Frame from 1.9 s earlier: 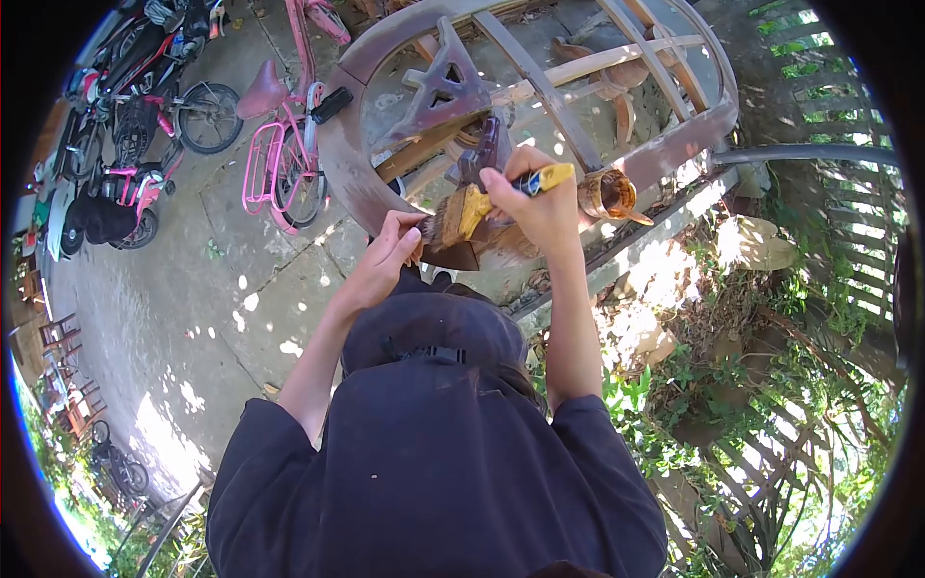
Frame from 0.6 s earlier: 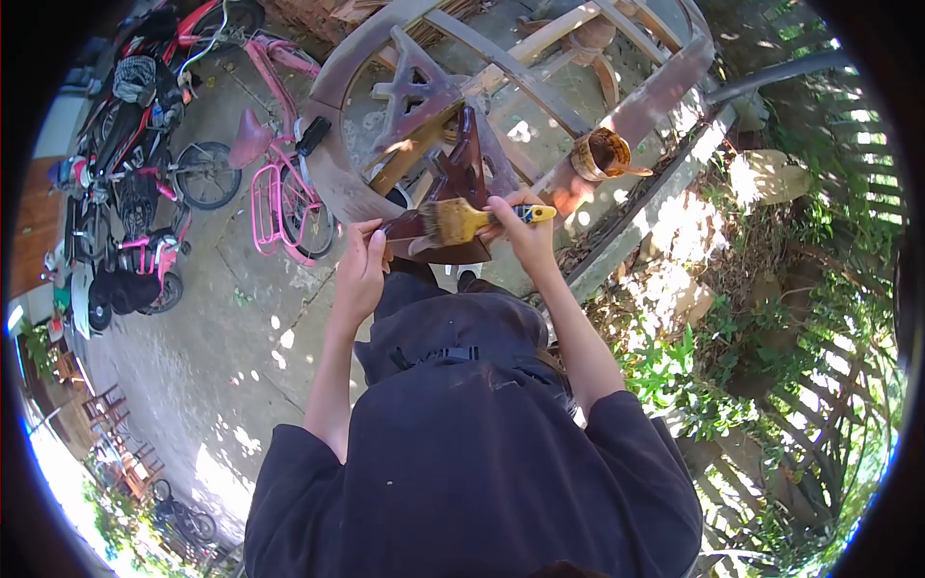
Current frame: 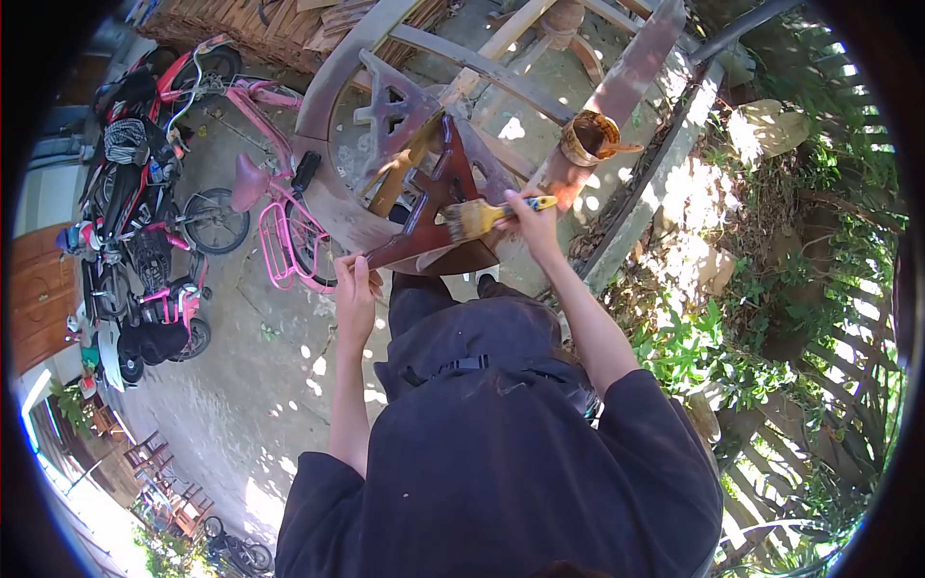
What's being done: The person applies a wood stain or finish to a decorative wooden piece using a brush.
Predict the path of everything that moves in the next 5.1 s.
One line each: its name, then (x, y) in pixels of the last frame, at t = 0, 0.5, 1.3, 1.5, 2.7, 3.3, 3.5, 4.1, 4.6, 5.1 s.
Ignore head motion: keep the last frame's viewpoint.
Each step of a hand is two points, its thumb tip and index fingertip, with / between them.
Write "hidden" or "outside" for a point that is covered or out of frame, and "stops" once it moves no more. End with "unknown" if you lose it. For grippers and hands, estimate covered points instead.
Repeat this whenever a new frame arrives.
yellow-handled paintbrush: (496, 214) (487, 215) (478, 150) (460, 156) (446, 164) (414, 187) (430, 177) (410, 199) (487, 137) (515, 124)
dark-stained triangular wooden bracket: (438, 207) (427, 206) (412, 210) (405, 216) (390, 213) (371, 202) (376, 188) (394, 177) stops
left hand: (360, 257)/(364, 258) (340, 261)/(349, 262) (335, 254)/(341, 258) (330, 250)/(338, 255) (337, 231)/(347, 243) (326, 223)/(331, 222) (321, 193)/(325, 192) (380, 223)/(380, 219) (393, 216)/(395, 207) (408, 212)/(409, 204)
right hand: (508, 192)/(509, 201) (496, 193)/(497, 200) (481, 131)/(483, 137) (458, 136)/(461, 143) (436, 141)/(445, 144) (410, 163)/(417, 164) (425, 159)/(432, 163) (404, 188)/(411, 189) (478, 125)/(483, 129) (505, 111)/(511, 115)

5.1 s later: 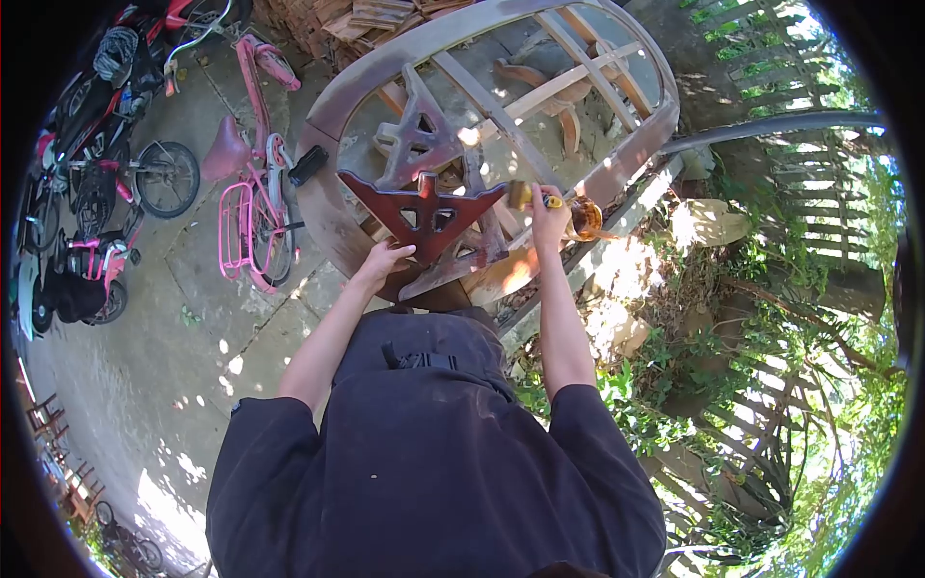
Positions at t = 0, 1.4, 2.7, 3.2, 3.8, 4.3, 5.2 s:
yellow-handled paintbrush: (536, 198) (567, 223) (572, 227) (575, 237) (531, 210) (540, 210) (601, 221)
dark-stained triangular wooden bracket: (425, 217) (459, 160) (477, 203) (491, 200) (494, 198) (485, 205) (497, 211)
left hand: (414, 245)/(409, 235) (443, 209)/(426, 188) (471, 222)/(455, 201) (486, 217)/(468, 190) (470, 245)/(443, 222) (437, 254)/(427, 233) (437, 257)/(432, 236)
right hand: (534, 185)/(535, 188) (582, 213)/(573, 217) (596, 224)/(583, 225) (592, 230)/(581, 232) (546, 199)/(537, 204) (565, 200)/(554, 206) (619, 209)/(612, 218)

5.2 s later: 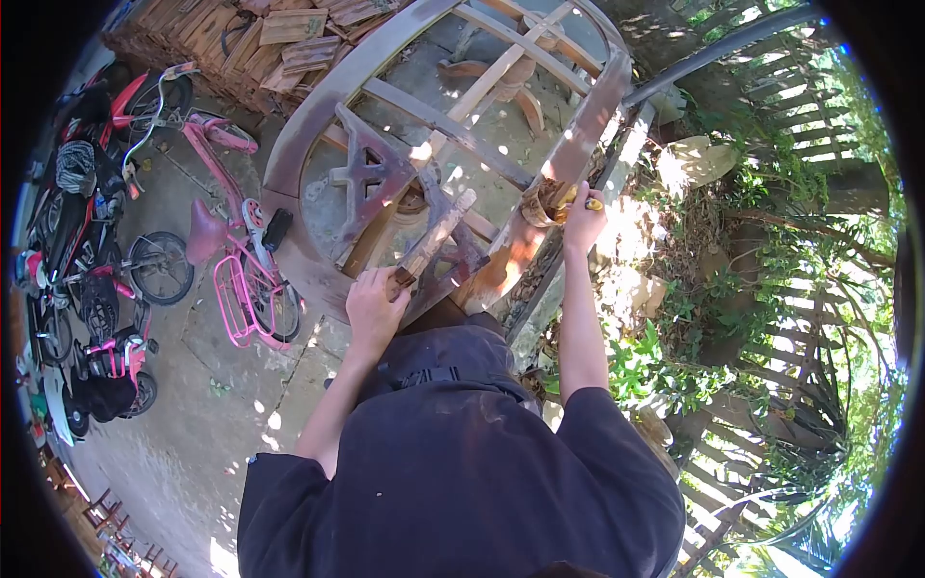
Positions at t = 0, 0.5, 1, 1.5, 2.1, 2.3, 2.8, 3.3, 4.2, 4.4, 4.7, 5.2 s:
yellow-handled paintbrush: (568, 202) (566, 199) (526, 214) (476, 238) (485, 236) (494, 228) (506, 211) (479, 230) (488, 220) (484, 221) (441, 230) (476, 209)
dark-stained triangular wooden bracket: (434, 240) (433, 240) (430, 237) (428, 234) (429, 235) (429, 232) (424, 233) (424, 233) (427, 237) (429, 243) (416, 265) (403, 252)
left hand: (406, 290)/(395, 271) (405, 289)/(393, 271) (400, 286)/(388, 267) (398, 283)/(384, 262) (403, 277)/(390, 256) (401, 277)/(388, 256) (397, 276)/(383, 256) (401, 274)/(388, 254) (402, 272)/(388, 253) (407, 276)/(395, 256) (410, 283)/(401, 254) (358, 281)/(346, 263)
right hand: (582, 184)/(579, 195) (575, 178)/(577, 188) (550, 197)/(541, 209) (500, 222)/(492, 229) (511, 222)/(503, 229) (513, 214)/(503, 221) (530, 202)/(520, 207) (507, 217)/(501, 226) (507, 200)/(500, 212) (472, 209)/(475, 204) (435, 267)/(421, 246) (464, 247)/(455, 222)

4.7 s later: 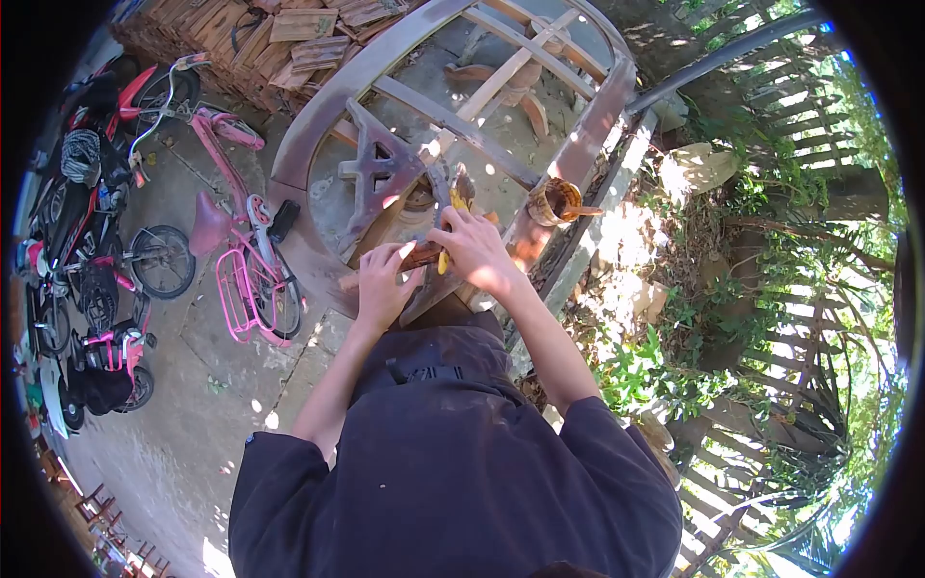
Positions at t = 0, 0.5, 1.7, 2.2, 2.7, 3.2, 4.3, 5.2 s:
yellow-handled paintbrush: (452, 220) (487, 201) (569, 191) (577, 200) (603, 196) (482, 170) (582, 155) (549, 202)
dark-stained triangular wooden bracket: (426, 254) (413, 242) (422, 214) (429, 216) (431, 207) (447, 210) (464, 199) (470, 215)
left hand: (419, 273)/(411, 243) (366, 272)/(354, 253) (368, 247)/(350, 214) (379, 244)/(352, 205) (388, 229)/(360, 197) (409, 221)/(386, 182) (413, 220)/(395, 183) (428, 231)/(410, 198)
right hand: (445, 257)/(432, 234) (474, 238)/(466, 213) (573, 173)/(580, 177) (585, 181)/(589, 185) (629, 185)/(626, 190) (541, 126)/(532, 125) (617, 139)/(615, 135) (588, 185)/(585, 182)

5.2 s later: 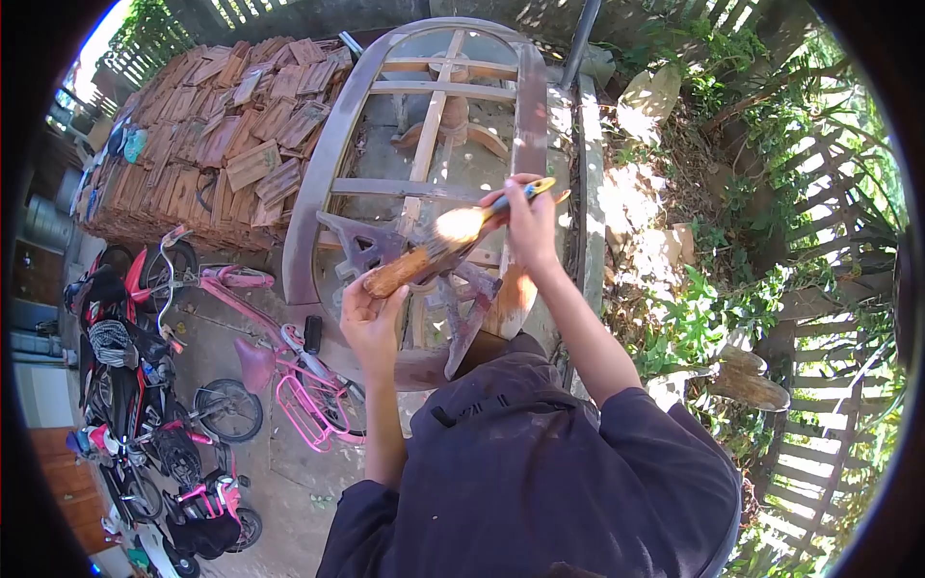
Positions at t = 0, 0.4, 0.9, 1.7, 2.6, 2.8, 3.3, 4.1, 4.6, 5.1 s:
yellow-handled paintbrush: (488, 214) (529, 205) (508, 246) (438, 269) (422, 245) (417, 250) (407, 259) (410, 273) (402, 242) (422, 245)
dark-stained triangular wooden bracket: (429, 260) (412, 261) (394, 294) (382, 321) (385, 296) (385, 289) (396, 295) (413, 326) (419, 338) (409, 314)
left hand: (403, 290)/(376, 271) (358, 286)/(325, 266) (337, 261)/(310, 255) (321, 297)/(310, 286) (370, 290)/(345, 267) (381, 292)/(354, 266) (380, 302)/(346, 287) (383, 337)/(347, 337) (393, 327)/(357, 329) (387, 307)/(356, 306)
right hand: (510, 181)/(509, 180) (536, 186)/(540, 182) (518, 221)/(518, 218) (448, 259)/(449, 255) (417, 228)/(422, 229) (410, 236)/(416, 236) (397, 253)/(407, 248) (396, 254)/(403, 255) (406, 215)/(408, 217) (439, 234)/(433, 225)

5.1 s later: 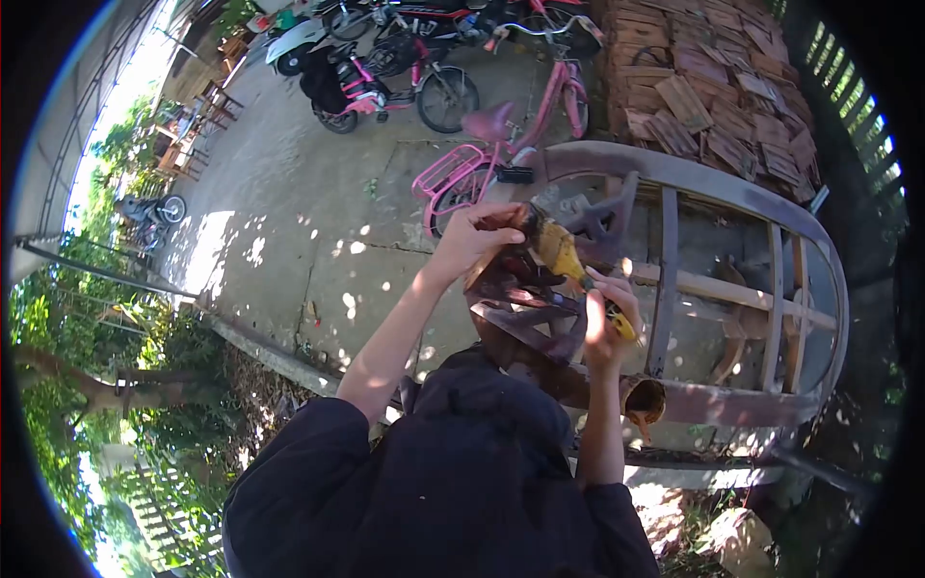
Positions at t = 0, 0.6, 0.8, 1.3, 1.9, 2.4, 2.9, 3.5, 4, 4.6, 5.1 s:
yellow-handled paintbrush: (577, 273) (577, 286) (567, 282) (590, 275) (584, 295) (572, 292) (621, 310) (595, 288) (589, 306) (603, 318) (626, 316)
dark-stained triangular wooden bracket: (515, 263) (518, 268) (512, 270) (516, 266) (505, 269) (510, 273) (540, 295) (530, 298) (531, 301) (540, 303) (546, 305)
left hand: (520, 240)/(521, 210) (525, 227)/(526, 200) (524, 226)/(525, 199) (533, 235)/(534, 208) (518, 227)/(515, 204) (505, 222)/(498, 205) (495, 253)/(489, 246) (488, 256)/(483, 251) (489, 260)/(484, 252) (486, 253)/(485, 246) (487, 260)/(483, 254)
right hand: (590, 291)/(598, 284) (578, 304)/(589, 296) (575, 301)/(583, 293) (604, 299)/(611, 294) (596, 298)/(596, 296) (595, 292)/(596, 289) (635, 307)/(631, 308) (595, 293)/(599, 286) (597, 307)/(600, 308) (616, 309)/(616, 311) (633, 310)/(633, 318)

